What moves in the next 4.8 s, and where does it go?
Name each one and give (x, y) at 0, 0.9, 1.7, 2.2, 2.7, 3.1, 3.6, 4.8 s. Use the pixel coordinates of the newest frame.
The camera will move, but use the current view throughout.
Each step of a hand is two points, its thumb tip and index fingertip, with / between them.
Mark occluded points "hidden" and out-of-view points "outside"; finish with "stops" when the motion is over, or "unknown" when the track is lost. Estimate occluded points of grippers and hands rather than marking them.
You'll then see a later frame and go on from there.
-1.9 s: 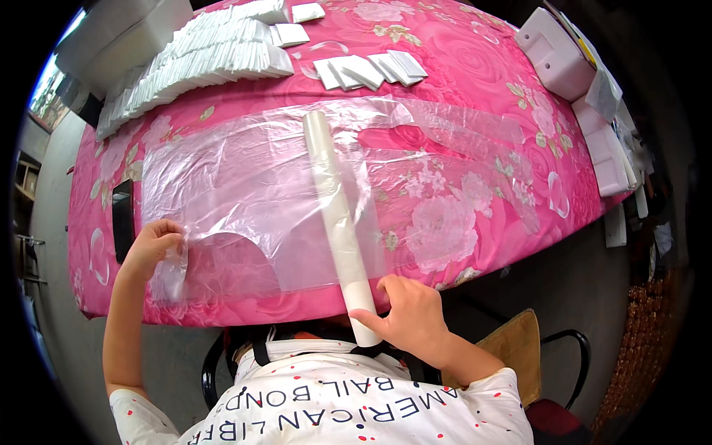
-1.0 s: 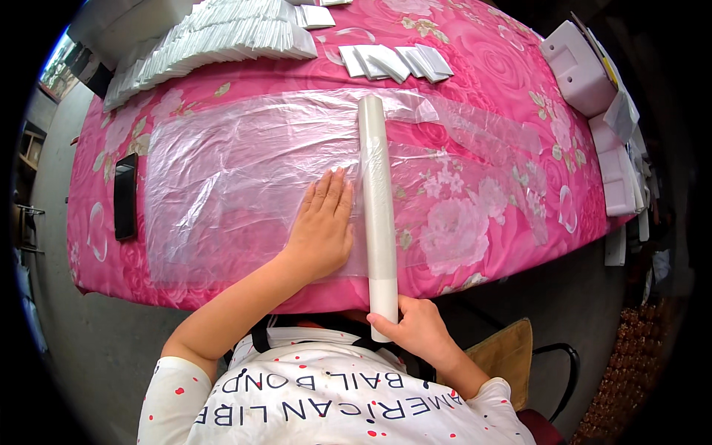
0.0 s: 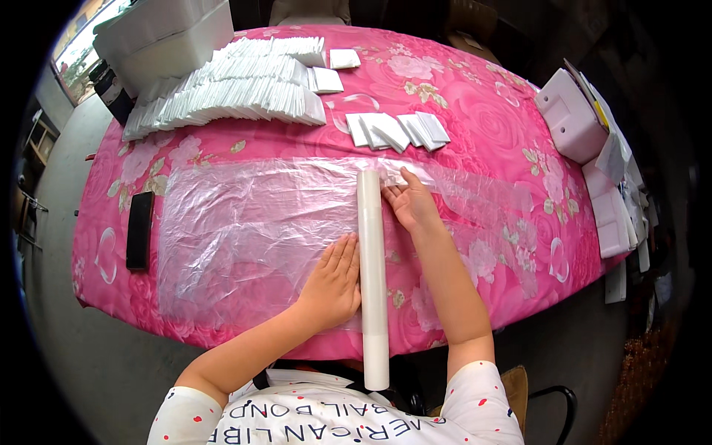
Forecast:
white plastic pipe: (373, 278) (373, 278) (365, 274) (325, 274) (221, 277) (189, 260) (180, 279) (217, 277)
clear plastic bag: (273, 239) (268, 230) (261, 240) (257, 246) (213, 247) (204, 224) (199, 218) (230, 233)
left hand: (358, 283)/(357, 245) (361, 279)/(357, 243) (326, 172)/(345, 179) (254, 192)/(258, 179) (180, 334)/(172, 308) (220, 350)/(170, 317) (203, 392)/(239, 357) (199, 349)/(247, 354)
right hand: (404, 168)/(392, 169) (181, 255)/(178, 234) (377, 298)/(369, 263) (299, 298)/(288, 260) (233, 278)/(219, 252) (179, 252)/(174, 217) (170, 237)/(165, 236) (220, 357)/(221, 340)

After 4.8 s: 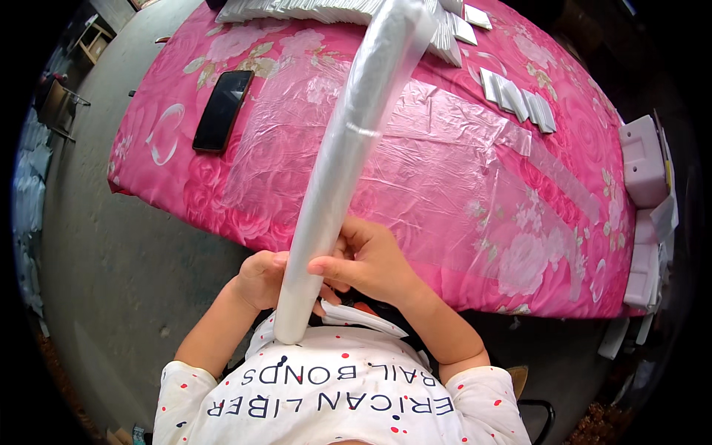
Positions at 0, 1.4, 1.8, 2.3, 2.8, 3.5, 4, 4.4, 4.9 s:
white plastic pipe: (339, 172) (322, 251) (323, 250) (326, 249) (321, 261) (370, 223) (412, 198) (414, 201) (502, 174)
clear plastic bag: (354, 133) (347, 224) (349, 222) (352, 220) (381, 204) (414, 183) (420, 171) (411, 178) (414, 182)
left hand: (281, 253)/(336, 270) (283, 295)/(305, 309) (281, 295)/(305, 310) (288, 309)/(309, 305) (275, 316)/(296, 312) (337, 230)/(353, 200) (372, 291)/(401, 236) (390, 313)/(404, 257) (385, 303)/(407, 251)
right hand: (311, 267)/(313, 247) (406, 162)/(400, 151) (394, 170)/(396, 174) (414, 153)/(409, 164) (440, 141)/(439, 149) (466, 114)/(464, 120) (457, 111)/(455, 119) (425, 217)/(430, 174) (504, 196)/(514, 166)

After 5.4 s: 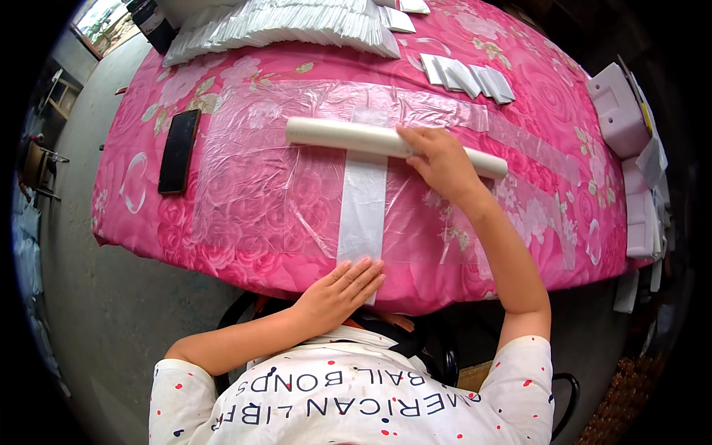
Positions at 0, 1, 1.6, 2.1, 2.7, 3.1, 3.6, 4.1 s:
white plastic pipe: (400, 145) (401, 114) stops
clear plastic bag: (363, 204) (366, 215) (367, 169) (367, 174) (361, 220) (360, 194) (368, 193) (360, 194)
left hand: (357, 299)/(378, 275) (350, 266)/(355, 216) (367, 245)/(364, 198) (353, 214)/(364, 188) (344, 251)/(359, 223) (343, 199)/(325, 162) (386, 232)/(358, 167) (360, 239)/(341, 178)
right hand: (413, 158)/(400, 129) (382, 236)/(372, 222) (378, 205)/(386, 200) (393, 194)/(377, 173) (382, 234)/(371, 223) (375, 199)/(381, 211) (371, 205)/(382, 206) (360, 210)/(371, 187)

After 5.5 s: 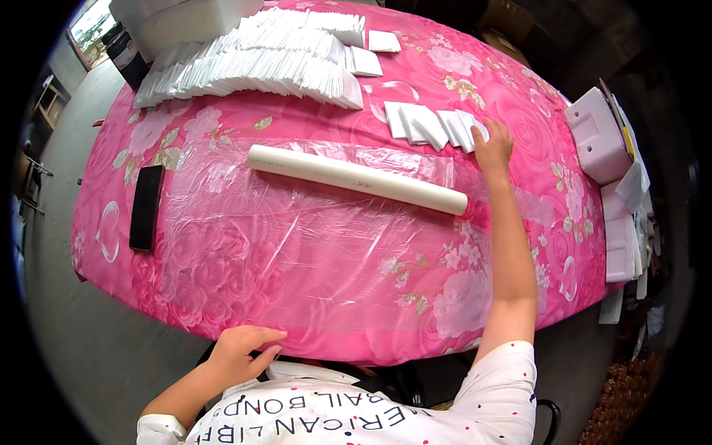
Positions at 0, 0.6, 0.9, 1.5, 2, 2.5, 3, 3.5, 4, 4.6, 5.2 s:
white plastic pipe: (358, 178) (340, 259) (357, 265) (364, 277) (373, 277) (376, 278) (381, 289) (388, 277) stops
clear plastic bag: (328, 228) (328, 228) (363, 228) (366, 229) (370, 224) (342, 240) (298, 237) (290, 227) (288, 232) (286, 218) (281, 221)
left hand: (278, 350)/(282, 335) (364, 312)/(352, 253) (380, 324)/(373, 287) (382, 331)/(375, 303) (392, 330)/(396, 294) (404, 328)/(410, 289) (242, 261)/(242, 260) (181, 240)/(182, 235) (368, 278)/(373, 240) (370, 284)/(373, 240) (376, 285)/(368, 238)
right hand: (469, 133)/(480, 124) (374, 332)/(380, 287) (451, 279)/(462, 246) (532, 270)/(533, 267) (529, 269)/(545, 260) (518, 264)/(516, 261) (355, 364)/(369, 344) (374, 353)/(397, 348) (373, 355)/(394, 354) (465, 142)/(444, 138) (237, 251)/(254, 199)

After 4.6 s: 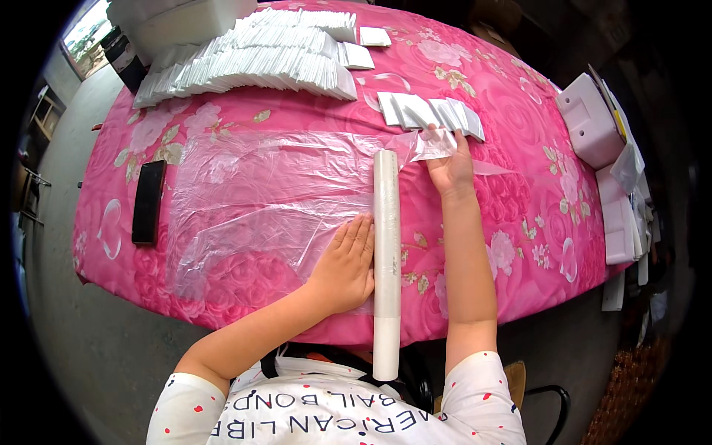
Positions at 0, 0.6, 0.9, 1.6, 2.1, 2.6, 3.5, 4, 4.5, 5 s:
white plastic pipe: (387, 263) (387, 263) (382, 266) (388, 267) (287, 255) (273, 244) (258, 277) (222, 250) (217, 257) (237, 261)
clear plastic bag: (284, 211) (277, 213) (275, 222) (285, 220) (212, 231) (220, 219) (255, 239) (207, 219) (204, 227) (219, 236)
left hand: (369, 268)/(369, 225) (375, 269)/(365, 223) (345, 197)/(348, 180) (353, 155)/(363, 156) (152, 285)/(161, 274) (203, 338)/(198, 315) (237, 359)/(207, 323) (234, 349)/(221, 315) (234, 351)/(229, 329) (203, 363)/(251, 351)
right hand: (454, 128)/(434, 126) (238, 240)/(252, 191) (355, 289)/(355, 242) (375, 310)/(369, 268) (248, 343)/(229, 317) (255, 293)/(231, 256) (214, 287)/(222, 277) (193, 264)/(212, 222) (220, 295)/(223, 277) (225, 313)/(214, 280)

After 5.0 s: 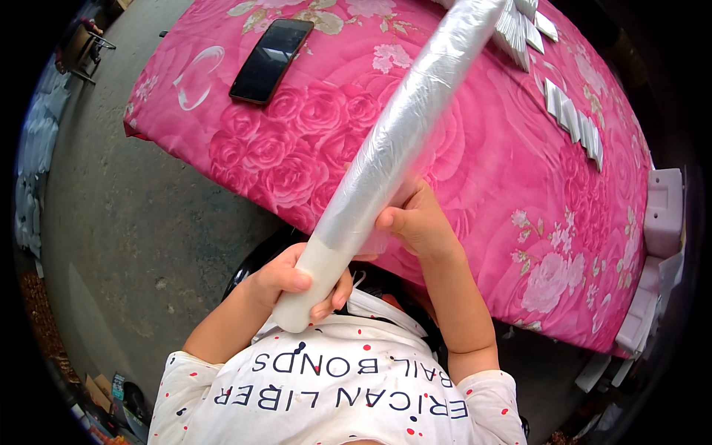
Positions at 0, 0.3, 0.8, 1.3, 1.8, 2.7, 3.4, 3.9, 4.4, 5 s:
white plastic pipe: (384, 161) (397, 172) (393, 177) (358, 234) (352, 235) (396, 233) (459, 184) (452, 201) (559, 201) (503, 159)
clear plastic bag: (406, 125) (426, 134) (430, 143) (399, 207) (394, 210) (468, 184) (484, 167) (475, 177) (477, 185) (462, 197)
left hand: (306, 273)/(362, 271) (301, 253)/(377, 293) (345, 222)/(352, 224) (322, 285)/(313, 268) (315, 289)/(310, 271) (361, 233)/(387, 211) (406, 274)/(451, 233) (396, 296)/(444, 266) (409, 286)/(463, 249) (416, 289)/(449, 276)
right hand: (380, 218)/(355, 171) (366, 242)/(356, 210) (354, 245)/(363, 220) (482, 161)/(473, 155) (461, 170)/(456, 175) (535, 131)/(529, 133) (530, 121)/(525, 121) (468, 230)/(474, 192) (554, 229)/(571, 203) (516, 183)/(520, 154)

